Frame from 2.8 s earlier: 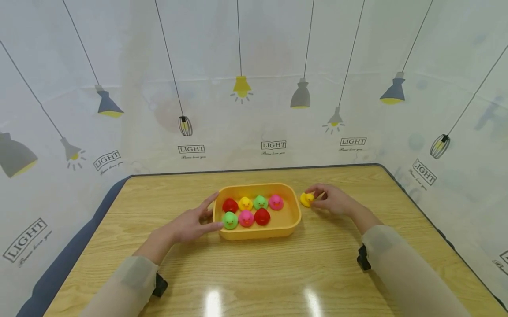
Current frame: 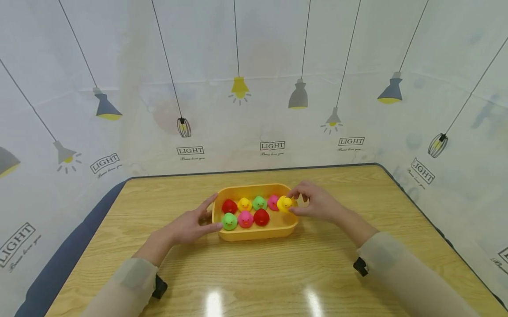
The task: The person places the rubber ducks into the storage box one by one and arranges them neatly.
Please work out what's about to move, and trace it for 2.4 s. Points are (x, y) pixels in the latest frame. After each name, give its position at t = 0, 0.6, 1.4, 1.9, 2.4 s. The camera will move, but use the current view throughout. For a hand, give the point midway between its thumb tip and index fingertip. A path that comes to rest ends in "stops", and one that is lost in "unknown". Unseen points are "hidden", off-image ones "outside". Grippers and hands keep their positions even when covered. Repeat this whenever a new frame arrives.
yellow rubber duck: (285, 204) (278, 214) stops
right hand: (288, 203) (280, 211) stops

